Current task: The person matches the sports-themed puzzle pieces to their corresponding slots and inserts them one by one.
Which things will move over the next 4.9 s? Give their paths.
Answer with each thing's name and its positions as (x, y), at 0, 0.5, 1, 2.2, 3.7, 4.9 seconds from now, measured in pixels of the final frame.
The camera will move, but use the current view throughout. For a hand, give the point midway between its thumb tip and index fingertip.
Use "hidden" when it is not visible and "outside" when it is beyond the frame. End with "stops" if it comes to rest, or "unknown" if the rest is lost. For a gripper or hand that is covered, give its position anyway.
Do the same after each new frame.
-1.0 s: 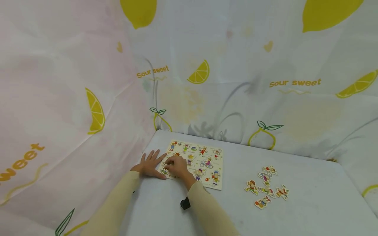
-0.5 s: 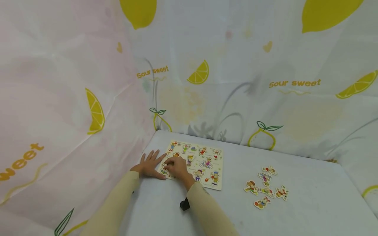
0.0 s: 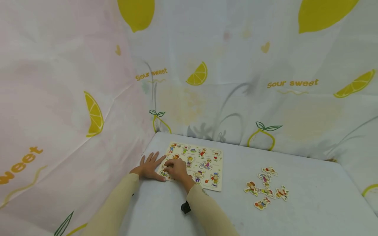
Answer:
puzzle piece of crouching child in yellow: (252, 189) (252, 189) (252, 189) hidden (242, 179) (201, 156)
right hand: (160, 168) (160, 169) (172, 161) (228, 178) (239, 178) (196, 155)

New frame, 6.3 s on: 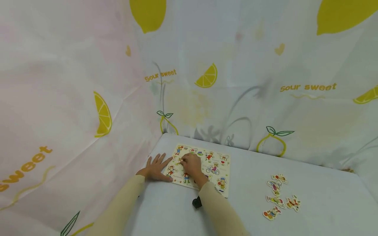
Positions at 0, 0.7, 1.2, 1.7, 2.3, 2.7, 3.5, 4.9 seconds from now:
cyclist puzzle piece: (275, 187) (275, 187) (275, 187) (275, 187) (275, 187) (275, 186) (275, 185) (251, 176)
right hand: (177, 161) (178, 159) (182, 166) (204, 172) (232, 174) (255, 180) (272, 186) (248, 176)

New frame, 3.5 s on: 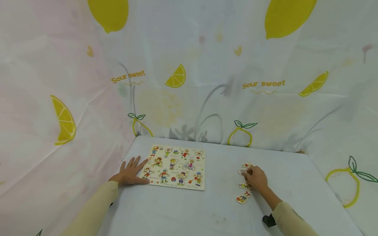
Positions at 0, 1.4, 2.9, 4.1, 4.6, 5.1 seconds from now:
cyclist puzzle piece: (245, 173) (224, 168) (189, 165) stops
right hand: (242, 174) (222, 169) (188, 166) (184, 163) (197, 155) (210, 155)

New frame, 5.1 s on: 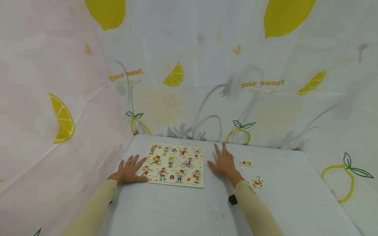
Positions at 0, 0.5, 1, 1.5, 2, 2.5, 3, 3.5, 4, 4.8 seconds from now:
small puzzle piece of child with red ball: (246, 163) (246, 162) (245, 160) (245, 162) (229, 155) (204, 152) (198, 153) stops
right hand: (209, 153) (228, 156) (240, 160) (244, 165) (227, 156) (201, 154) (193, 154) (192, 154) (193, 153) (202, 158)

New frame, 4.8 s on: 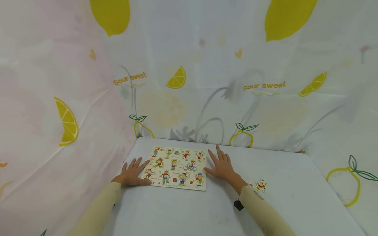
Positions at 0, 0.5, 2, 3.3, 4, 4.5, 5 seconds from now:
basketball player puzzle piece: (244, 196) (244, 196) (237, 188) (223, 177) (216, 165) (190, 147) (167, 150)
right hand: (204, 160) (224, 174) (236, 190) (220, 179) (213, 165) (186, 148) (163, 148)

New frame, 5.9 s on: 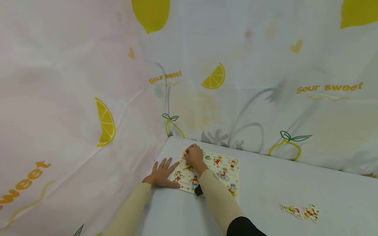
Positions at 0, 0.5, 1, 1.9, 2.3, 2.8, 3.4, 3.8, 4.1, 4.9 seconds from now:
puzzle piece of child in green top: (292, 210) (292, 210) (292, 210) (292, 210) (292, 210) (292, 210) (292, 212) (285, 200) (273, 194) (271, 184)
right hand: (181, 154) (182, 155) (185, 147) (227, 177) (251, 190) (277, 202) (288, 210) (279, 198) (270, 192) (270, 186)

